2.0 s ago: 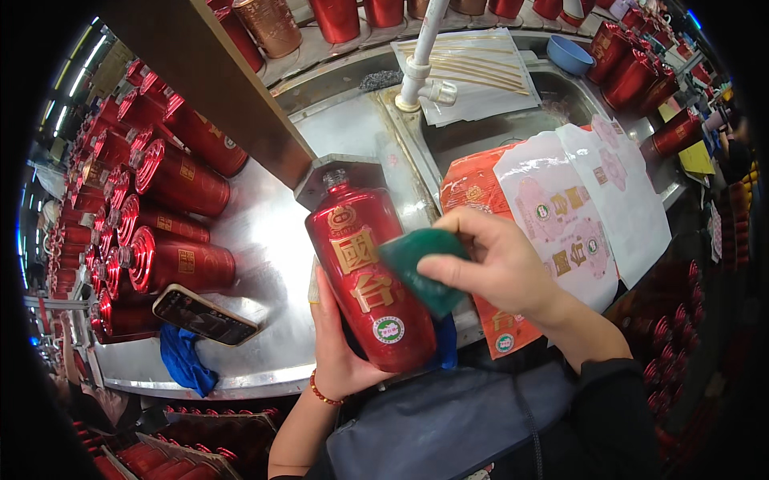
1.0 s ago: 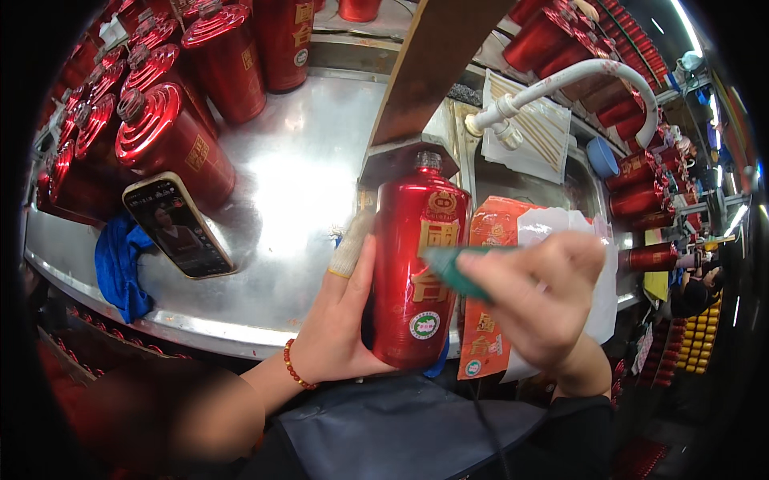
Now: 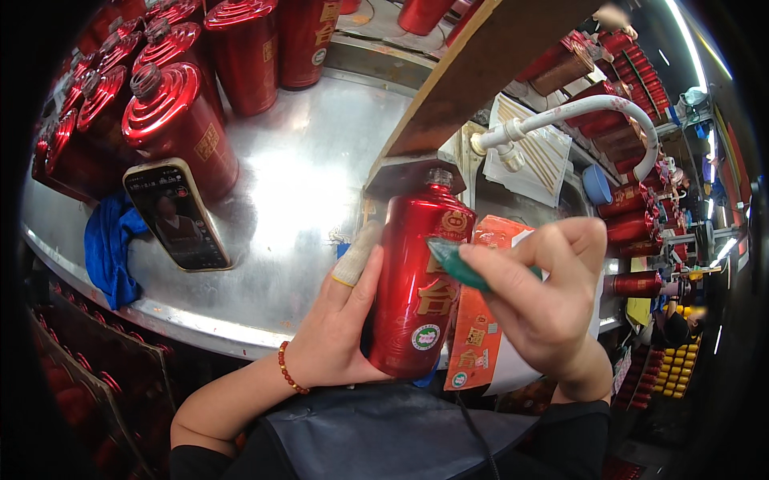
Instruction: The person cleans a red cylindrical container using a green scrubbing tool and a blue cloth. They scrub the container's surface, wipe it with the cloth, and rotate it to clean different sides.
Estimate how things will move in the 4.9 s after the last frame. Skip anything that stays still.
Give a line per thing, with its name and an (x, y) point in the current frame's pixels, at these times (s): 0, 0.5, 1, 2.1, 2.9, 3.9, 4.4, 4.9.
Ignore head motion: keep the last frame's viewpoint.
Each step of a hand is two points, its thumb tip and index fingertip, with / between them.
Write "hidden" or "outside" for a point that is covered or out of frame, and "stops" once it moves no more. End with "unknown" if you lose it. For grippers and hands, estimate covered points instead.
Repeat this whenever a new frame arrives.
green scraper: (463, 264) (465, 264) (498, 267) (464, 277) (500, 235) (514, 365) (525, 345) (522, 349)
crumpled blue cloth: (112, 250) (112, 250) (112, 250) (112, 250) (112, 250) (341, 307) (433, 251) (427, 279)
left hand: (411, 361)/(382, 238) (411, 360)/(384, 243) (408, 362)/(381, 242) (403, 363)/(375, 242) (249, 364)/(172, 268) (315, 374)/(288, 309) (437, 318)/(473, 260) (444, 379)/(435, 354)
right hand: (486, 298)/(463, 266) (496, 282)/(483, 248) (490, 281)/(491, 256) (484, 301)/(476, 275) (478, 265)/(477, 243) (494, 371)/(513, 353) (512, 350)/(525, 336) (510, 354)/(522, 340)

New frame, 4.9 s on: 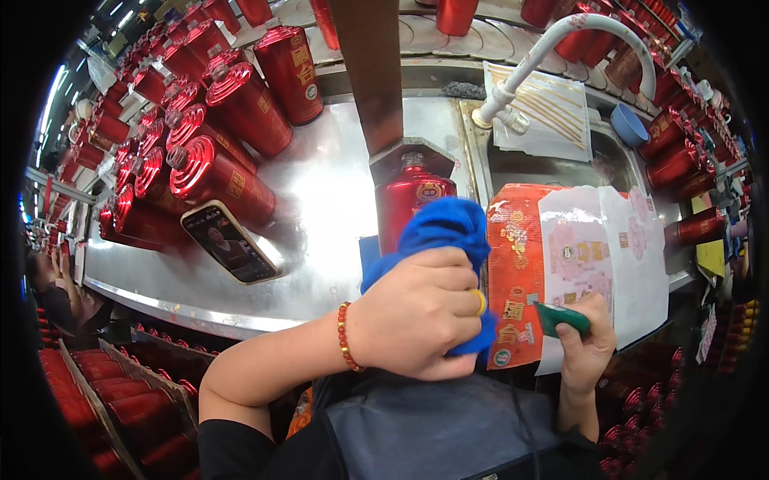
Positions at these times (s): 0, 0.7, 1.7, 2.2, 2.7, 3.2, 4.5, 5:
red bottle with gold lettering: (411, 210) (411, 210) (414, 255) (415, 256) (420, 258) (425, 257) stops
green scraper: (561, 319) (449, 253) (450, 262) (460, 243) (495, 229) (532, 243) (461, 215) (451, 213)
crumpled blue cloth: (442, 258) (161, 284) (181, 289) stops
left hand: (467, 356)/(454, 329) (153, 290)/(146, 282) (424, 344)/(369, 237) (424, 339)/(372, 241) (433, 373)/(375, 235) (414, 239)/(381, 175) (445, 294)/(381, 178) (457, 304)/(381, 178)
right hand: (549, 326)/(560, 309) (482, 268)/(459, 242) (478, 269)/(465, 245) (494, 256)/(473, 227) (500, 238)/(498, 217) (522, 253)/(531, 233) (462, 227)/(450, 199) (453, 228)/(433, 203)

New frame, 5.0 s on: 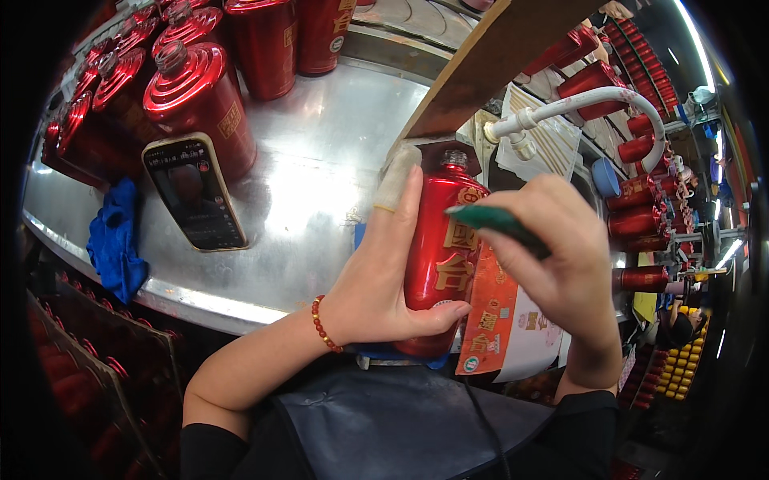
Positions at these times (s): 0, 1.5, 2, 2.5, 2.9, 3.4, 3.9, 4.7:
red bottle with gold lettering: (441, 256) (436, 252) (438, 255) (438, 253) (404, 240) (395, 249) (388, 248) (421, 255)
green scraper: (496, 224) (454, 347) (453, 352) (424, 368) (450, 340) (580, 299) (570, 241) (545, 338)
clear decal with gold square emblem: (591, 276) (591, 276) (591, 276) (591, 276) (591, 276) (572, 276) (558, 222) (519, 311)
left hand: (456, 309)/(419, 164) (417, 331)/(401, 219) (424, 329)/(397, 220) (418, 321)/(395, 227) (388, 335)/(380, 235) (393, 342)/(367, 245) (386, 355)/(341, 240) (410, 346)/(390, 244)
right hand: (490, 238)/(484, 210) (466, 356)/(459, 343) (462, 366)/(451, 349) (445, 380)/(429, 361) (446, 353)/(453, 308) (578, 272)/(581, 274) (553, 224)/(553, 206) (534, 313)/(532, 303)

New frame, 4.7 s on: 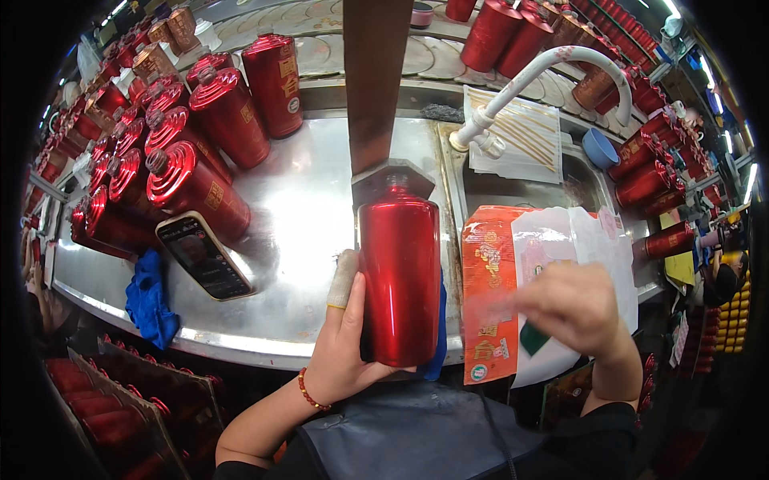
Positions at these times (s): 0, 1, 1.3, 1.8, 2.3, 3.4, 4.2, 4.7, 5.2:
green scraper: (535, 335) (456, 312) (484, 320) (465, 361) (475, 349) (465, 347) (458, 358) (464, 351) (466, 350)
clear decal with gold square emblem: (490, 312) (413, 284) (415, 278) (413, 283) (414, 286) (410, 284) stops
left hand: (412, 363)/(362, 271) (394, 300)/(360, 232) (404, 325)/(363, 245) (402, 326)/(369, 247) (367, 289)/(371, 248) (365, 298)/(364, 250) (402, 263)/(384, 214) (396, 258)/(387, 216) (386, 300)/(367, 243)
right hand: (519, 311)/(511, 301) (419, 247)/(437, 244) (444, 265)/(443, 242) (420, 331)/(429, 250) (438, 307)/(434, 284) (427, 305)/(423, 263) (418, 312)/(427, 250) (428, 305)/(425, 251) (429, 301)/(425, 254)

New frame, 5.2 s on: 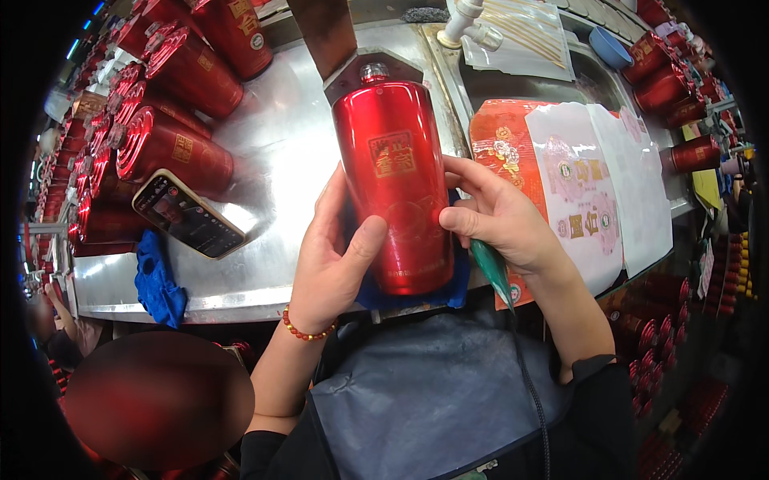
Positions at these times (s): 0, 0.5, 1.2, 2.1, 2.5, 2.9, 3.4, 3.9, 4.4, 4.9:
red bottle with gold lettering: (393, 182) (393, 182) (393, 182) (399, 188) (403, 187) (400, 190) (400, 183) (412, 182) stops
green scraper: (490, 269) (489, 270) (489, 271) (440, 165) (456, 59) (490, 165) (511, 163) (450, 320) (427, 333) (429, 318)
clear decal with gold square emblem: (398, 186) (398, 186) (398, 186) (406, 208) (412, 197) (409, 200) (409, 189) (427, 185) (439, 181) (450, 173)
left hand: (384, 217)/(358, 158) (384, 222)/(357, 159) (386, 223)/(358, 163) (397, 233)/(355, 169) (401, 238)/(354, 169) (399, 239)/(353, 169) (399, 279)/(343, 166) (424, 276)/(352, 166) (432, 273)/(353, 160) (423, 270)/(360, 164)
right hand: (437, 212)/(428, 162) (440, 215)/(427, 162) (436, 219)/(428, 163) (436, 185)/(416, 145) (445, 72)/(439, 43) (483, 165)/(483, 147) (512, 175)/(504, 150) (478, 324)/(447, 314) (467, 326)/(427, 321) (464, 315)/(421, 304)

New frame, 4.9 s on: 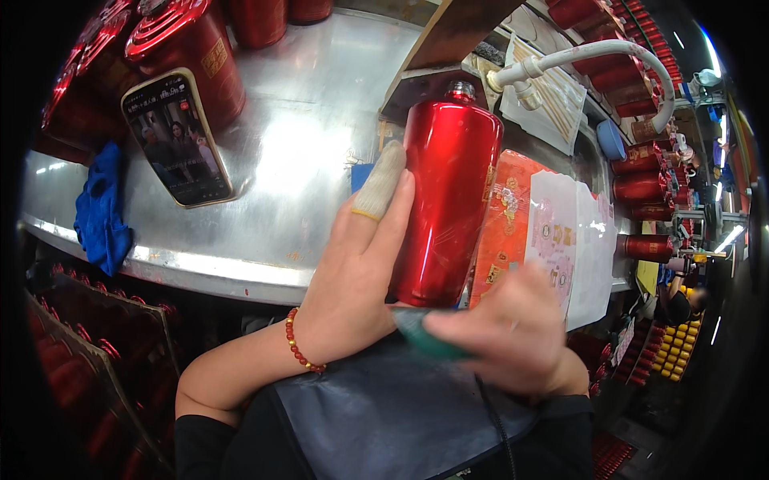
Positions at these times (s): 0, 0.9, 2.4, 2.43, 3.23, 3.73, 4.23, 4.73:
red bottle with gold lettering: (442, 198) (437, 199) (397, 186) (396, 188) (405, 191) (399, 199) (399, 200) (391, 197)
green scraper: (430, 332) (433, 318) (542, 181) (538, 196) (544, 203) (578, 182) (551, 158) (554, 153)
clear decal with gold square emblem: (484, 206) (459, 216) (381, 185) (380, 187) (394, 195) hidden hidden hidden
left hand: (416, 283)/(413, 167) (409, 289)/(396, 166) (380, 288)/(376, 180) (381, 289)/(375, 180) (389, 288)/(366, 161) (377, 294)/(351, 188) (382, 294)/(362, 195) (373, 288)/(352, 191)
right hand: (457, 335)/(435, 319) (479, 260)/(462, 258) (536, 184)/(544, 165) (519, 208)/(526, 189) (518, 221)/(524, 203) (587, 160)/(572, 159) (548, 140)/(554, 146) (552, 132)/(554, 140)

